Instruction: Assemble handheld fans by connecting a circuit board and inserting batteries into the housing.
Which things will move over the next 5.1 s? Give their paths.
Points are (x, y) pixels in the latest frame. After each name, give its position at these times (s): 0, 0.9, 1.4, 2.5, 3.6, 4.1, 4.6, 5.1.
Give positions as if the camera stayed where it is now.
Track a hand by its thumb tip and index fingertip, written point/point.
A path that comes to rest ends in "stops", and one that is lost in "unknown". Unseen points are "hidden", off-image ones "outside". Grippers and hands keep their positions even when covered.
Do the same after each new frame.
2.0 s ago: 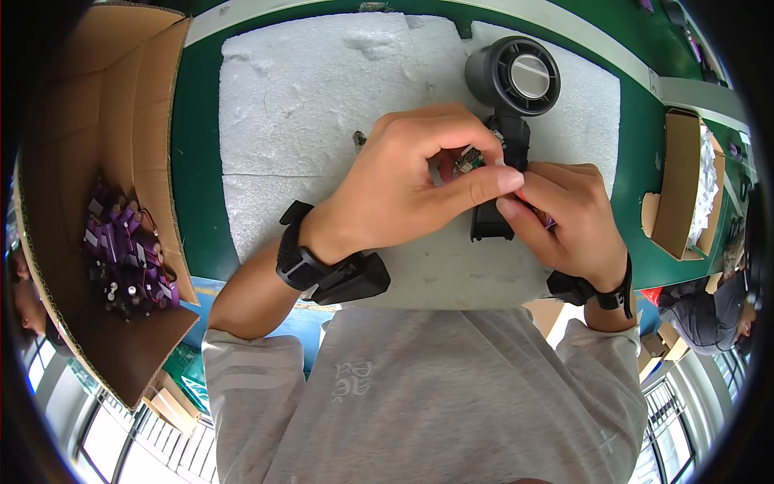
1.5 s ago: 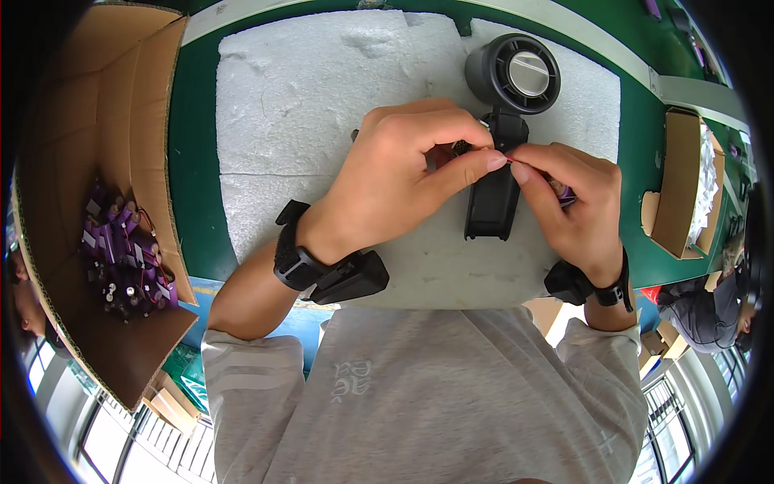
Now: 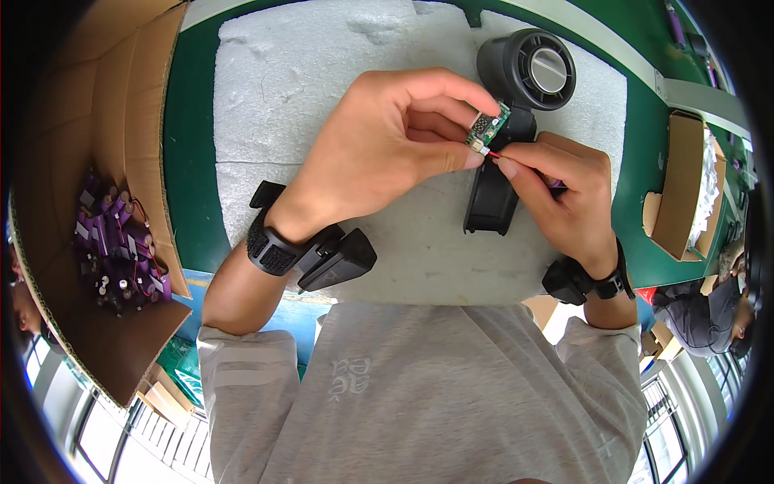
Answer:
black handheld fan: (516, 123) (516, 123) (516, 123) (516, 123) (517, 125) (517, 125) (516, 124) (502, 113)
purple battery pack: (555, 184) (560, 187) (568, 184) (555, 174) (567, 173) (566, 166) (568, 164) (570, 191)
small green circuit board: (487, 127) (494, 128) (506, 133) (519, 144) (509, 148) (513, 135) (511, 144) (495, 136)
left hand: (470, 161)/(492, 114) (475, 163)/(500, 121) (468, 151)/(514, 120) (471, 153)/(509, 133) (488, 162)/(511, 118) (481, 154)/(499, 121) (483, 142)/(527, 132) (460, 145)/(506, 123)
right hand: (506, 165)/(503, 155) (516, 166)/(515, 157) (518, 158)/(532, 135) (510, 157)/(520, 122) (520, 156)/(521, 131) (522, 143)/(533, 128) (518, 144)/(540, 135) (543, 222)/(538, 152)

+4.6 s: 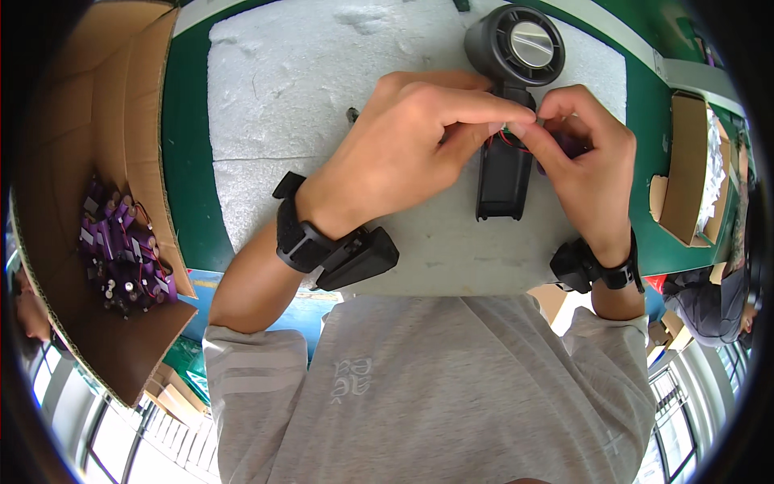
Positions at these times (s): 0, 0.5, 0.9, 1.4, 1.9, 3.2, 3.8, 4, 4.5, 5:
black handheld fan: (512, 106) (502, 94) (491, 78) (493, 82) (494, 85) (495, 79) (475, 80) (475, 82) (476, 67) (472, 49)
purple battery pack: (568, 145) (571, 172) (546, 127) (538, 124) (539, 128) (546, 125) (546, 125) (546, 125) (541, 163) (544, 192)
small green circuit board: (508, 128) (490, 120) (480, 111) (487, 109) (483, 110) (489, 110) (491, 108) (486, 107) (476, 106) (488, 108)
black handheld fan: hidden hidden hidden hidden hidden hidden (642, 15) (656, 107) (655, 129) (655, 129)
left hand: (479, 127)/(524, 115) (456, 131)/(501, 106) (452, 126)/(489, 98) (452, 124)/(495, 98) (446, 126)/(489, 99) (455, 128)/(496, 99) (457, 123)/(502, 97) (458, 124)/(499, 96) (439, 117)/(484, 83) (450, 130)/(485, 91)
right hand: (516, 128)/(538, 118) (545, 206)/(536, 134) (550, 141)/(567, 112) (545, 144)/(555, 136) (548, 154)/(558, 147) unknown

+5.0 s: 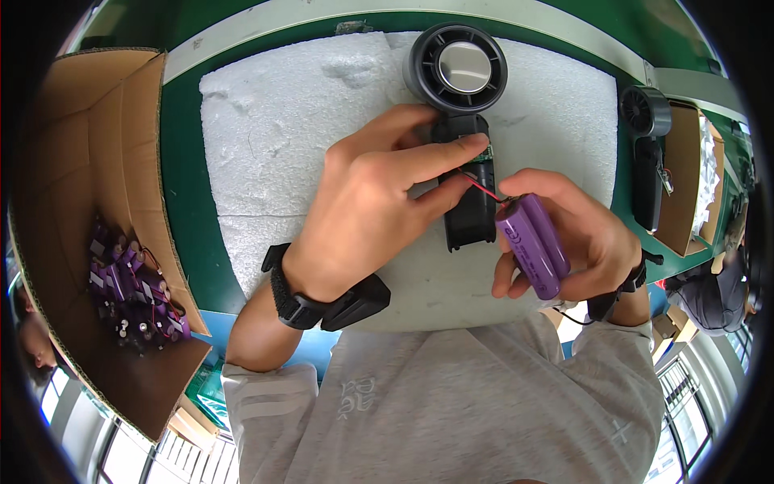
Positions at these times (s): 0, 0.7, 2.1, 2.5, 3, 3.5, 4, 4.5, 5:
black handheld fan: (462, 131) (457, 135) (458, 138) (461, 125) (474, 143) (652, 7) stops
purple battery pack: (532, 246) (481, 223) (468, 209) (466, 203) (469, 218) (655, 12) stops
purple battery pack: hidden hidden hidden hidden hidden hidden hidden (137, 240) (122, 221)
left hand: (445, 176)/(477, 139) (445, 174)/(481, 138) (458, 208)/(483, 142) (459, 205)/(486, 136) (453, 204)/(491, 141) (421, 126)/(414, 58) (266, 80)/(245, 52) (147, 242)/(130, 225) (136, 222)/(111, 217)
right hand: (553, 319)/(497, 185) (496, 258)/(480, 186) (490, 234)/(496, 205) (478, 232)/(475, 167) (480, 237)/(475, 173) (531, 74)/(544, 5) (546, 156)/(549, 127) (541, 167)/(545, 140) (536, 187)/(544, 139)

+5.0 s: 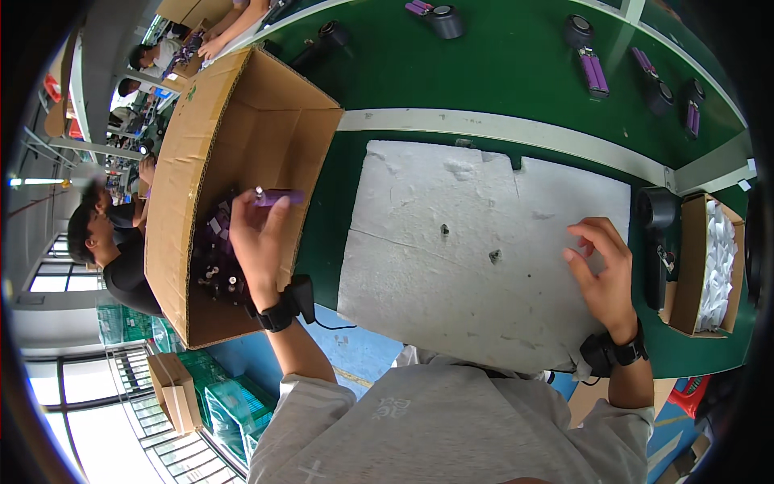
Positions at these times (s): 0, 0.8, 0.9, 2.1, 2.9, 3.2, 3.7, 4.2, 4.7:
black handheld fan: (319, 46) (334, 41) (336, 40) (547, 219) (549, 225) (549, 226) stops
purple battery pack: (277, 197) (571, 270) (571, 271) (564, 273) (563, 277) (558, 284) (588, 257) (577, 287) (579, 273)
small green circuit board: hidden hidden hidden (520, 238) (536, 249) (532, 253) (523, 240) stops
left hand: (289, 203)/(269, 190) (346, 46)/(324, 40) (348, 46)/(326, 40) (518, 248)/(528, 234) (515, 241)/(536, 236) (519, 257)/(538, 247) (515, 258)/(531, 244) (530, 264)/(533, 253) (527, 258)/(532, 249)
right hand: (562, 266)/(569, 231) (542, 286)/(549, 271) (541, 287)/(549, 272) (549, 251)/(559, 246) (548, 262)/(551, 252) (548, 269)/(549, 259) (569, 255)/(575, 245) (545, 277)/(553, 273) (544, 260)/(544, 245)

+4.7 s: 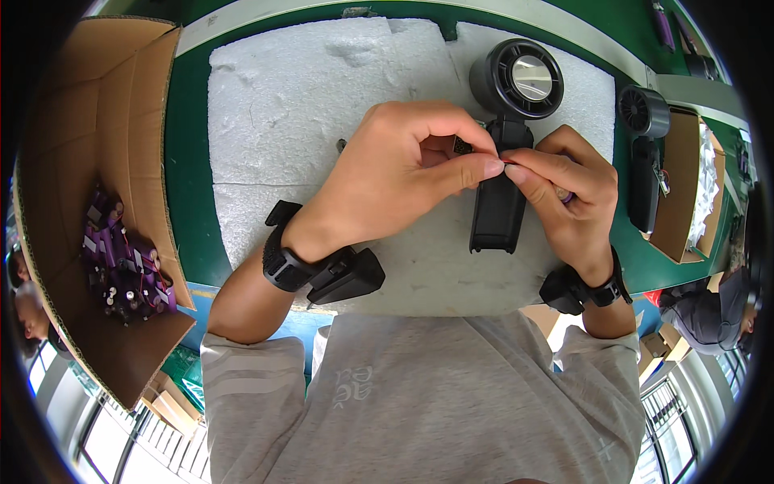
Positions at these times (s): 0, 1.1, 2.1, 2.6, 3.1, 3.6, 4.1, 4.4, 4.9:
purple battery pack: (564, 195) (554, 197) (553, 172) (550, 176) (555, 166) (565, 162) (570, 170) stops
small green circuit board: (466, 145) (481, 138) (506, 142) (512, 149) (505, 145) (512, 139) (513, 146) (509, 156) (510, 148)
left hand: (485, 175)/(490, 159) (472, 180)/(490, 133) (467, 162)/(497, 129) (469, 159)/(501, 142) (487, 169)/(509, 128) (485, 155)/(509, 123) (484, 166)/(510, 126) (478, 167)/(508, 130) (474, 159)/(505, 129)
right hand: (508, 173)/(507, 153) (505, 176)/(503, 160) (507, 159)/(524, 124) (502, 164)/(518, 129) (508, 155)/(521, 140) (518, 150)/(526, 129) (523, 155)/(522, 130) (521, 166)/(517, 141) (522, 158)/(525, 138)

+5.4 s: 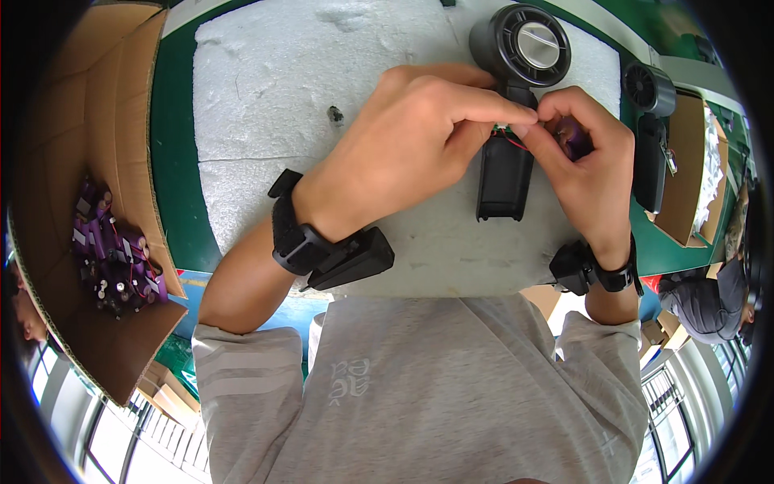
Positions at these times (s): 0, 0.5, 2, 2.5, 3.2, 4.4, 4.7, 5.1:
black handheld fan: (515, 103) (490, 76) (484, 70) (489, 69) (477, 68) (483, 80) stops
purple battery pack: (572, 138) (565, 151) (542, 123) (546, 120) (540, 121) (552, 179) (512, 194) (490, 171)
small green circuit board: (508, 128) (497, 100) (488, 92) (492, 91) (480, 93) (495, 106) (499, 107) hidden
left hand: (478, 113)/(526, 116) (461, 105)/(505, 88) (456, 105)/(500, 80) (459, 104)/(507, 76) (454, 107)/(495, 79) (468, 122)/(501, 90) (454, 123)/(498, 89) (445, 120)/(495, 87)
right hand: (525, 131)/(541, 110) (549, 183)/(546, 109) (560, 145)/(563, 134) (569, 140)/(576, 133) (548, 130)/(547, 79) (573, 252)/(529, 112) (523, 253)/(507, 138) (494, 215)/(492, 136)

